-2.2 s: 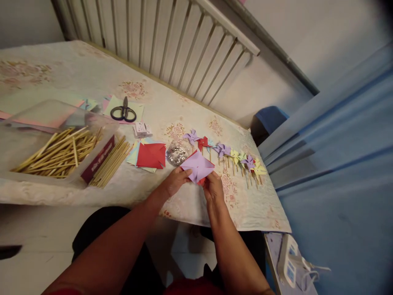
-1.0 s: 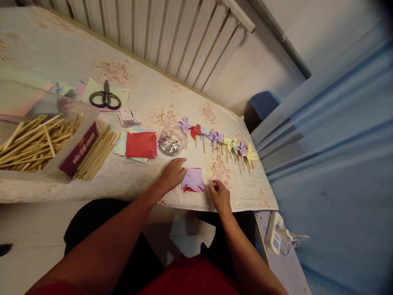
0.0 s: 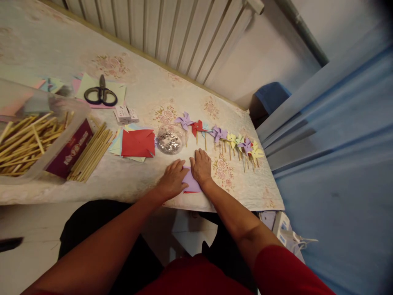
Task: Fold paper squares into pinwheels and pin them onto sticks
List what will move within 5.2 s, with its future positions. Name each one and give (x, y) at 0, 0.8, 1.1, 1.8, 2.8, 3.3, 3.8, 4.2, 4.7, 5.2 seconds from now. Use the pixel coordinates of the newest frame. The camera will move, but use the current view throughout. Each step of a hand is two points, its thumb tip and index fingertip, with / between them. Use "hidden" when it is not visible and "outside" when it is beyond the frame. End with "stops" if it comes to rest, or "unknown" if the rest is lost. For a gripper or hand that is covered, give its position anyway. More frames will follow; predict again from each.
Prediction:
left hand: (185, 184)/(188, 172) (185, 184)/(189, 171) (185, 184)/(189, 171) (185, 184)/(189, 170) (204, 174)/(203, 166) (197, 177)/(198, 170) (190, 182)/(191, 169) (188, 183)/(189, 170) stops
right hand: (192, 158)/(195, 150) (202, 148)/(200, 148) (199, 154)/(197, 148) (193, 170)/(199, 160) (189, 189)/(188, 172) (186, 192)/(189, 174) (184, 193)/(190, 174) (186, 193)/(191, 175) (187, 196)/(192, 179) (186, 199)/(192, 182)

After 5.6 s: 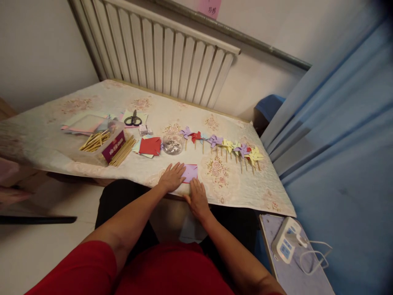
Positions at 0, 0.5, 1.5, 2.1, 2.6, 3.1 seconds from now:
right hand: (185, 194)/(189, 180) (182, 186)/(186, 173) (204, 175)/(202, 173) (199, 177)/(195, 174) (196, 174)/(193, 173) (199, 171)/(196, 171)

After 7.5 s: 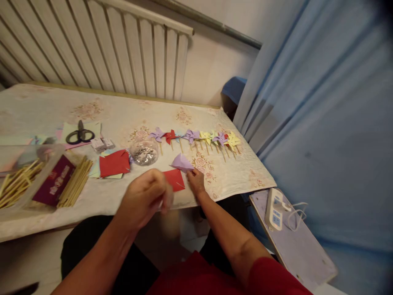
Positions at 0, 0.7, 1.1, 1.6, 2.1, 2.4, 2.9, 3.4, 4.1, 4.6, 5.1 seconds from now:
purple paper square: (182, 162) (183, 164) (183, 165) (184, 164) (185, 161) (174, 169) (171, 172) (171, 175) (172, 176) (182, 170) (177, 171)
right hand: (189, 172)/(188, 176) (189, 173)/(189, 179) (188, 173)/(190, 179) (187, 172)/(189, 179) (189, 170)/(187, 174) (187, 173)/(182, 169) (187, 167)/(188, 163) (171, 175)/(175, 171) (170, 176)/(174, 174) (181, 170)/(185, 166) (177, 172)/(183, 166)

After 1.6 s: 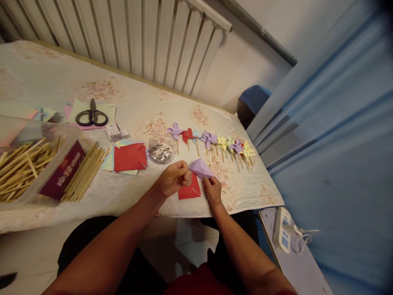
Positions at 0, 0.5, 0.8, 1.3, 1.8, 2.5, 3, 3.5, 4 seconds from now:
purple paper square: (201, 168) (204, 165) (196, 173) (194, 177) (193, 180) (193, 181) (203, 176) (202, 177) (199, 178)
left hand: (188, 168)/(183, 173) (189, 169)/(191, 177) (182, 161)/(199, 170) (193, 180)/(195, 173) (194, 180)/(193, 175) (193, 180)/(191, 180) (192, 175)/(189, 171) (191, 183)/(194, 180) (193, 179)/(189, 180)
right hand: (205, 178)/(205, 185) (207, 176)/(205, 179) (209, 181)/(203, 175) (211, 174)/(209, 168) (195, 181)/(196, 176) (192, 181)/(194, 178) (204, 176)/(207, 171) (202, 178)/(205, 172) (197, 179)/(201, 173)

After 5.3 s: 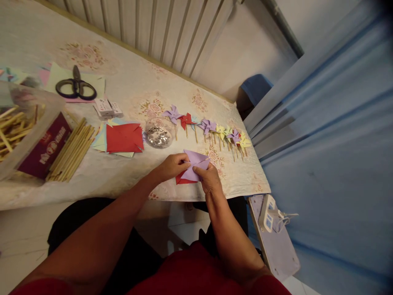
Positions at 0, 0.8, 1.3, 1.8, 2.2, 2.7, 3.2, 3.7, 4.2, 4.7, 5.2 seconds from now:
left hand: (191, 165)/(186, 168) (187, 166)/(184, 169) (190, 163)/(187, 151) (190, 166)/(189, 161) (189, 166)/(190, 162) (189, 166)/(190, 163) (189, 164)/(189, 161) (188, 164)/(190, 160) (189, 164)/(189, 160) (189, 165)/(190, 162) (191, 166)/(191, 166)
right hand: (193, 167)/(196, 163) (191, 168)/(193, 162) (193, 164)/(197, 160) (189, 165)/(192, 161) (189, 165)/(191, 162) (191, 165)/(192, 161) (202, 168)/(201, 166) (202, 170)/(200, 168) (197, 172)/(194, 171) (193, 170)/(191, 171) (191, 167)/(192, 173)

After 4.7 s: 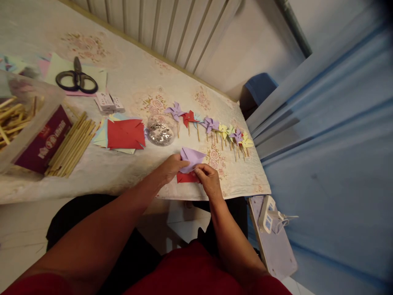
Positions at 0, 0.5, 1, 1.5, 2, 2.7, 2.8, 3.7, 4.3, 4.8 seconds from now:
purple paper square: (192, 161) (192, 162) (192, 163) (192, 163) (192, 163) (194, 171) (193, 171) (197, 164) (191, 162) (190, 162)
left hand: (191, 164)/(192, 161) (192, 165)/(193, 165) (191, 167)/(194, 164) (191, 168)/(192, 165) (191, 168)/(193, 165) (191, 174)/(196, 170) (191, 174)/(196, 171) (197, 162)/(195, 161) (194, 162)/(193, 160) (192, 162)/(193, 158)
right hand: (195, 169)/(193, 170) (193, 166)/(194, 172) (192, 168)/(196, 173) (192, 168)/(196, 173) (191, 168)/(195, 174) (193, 171)/(196, 171) (193, 173)/(194, 172) (198, 162)/(198, 162) (192, 161)/(192, 161) (197, 164)/(198, 160)

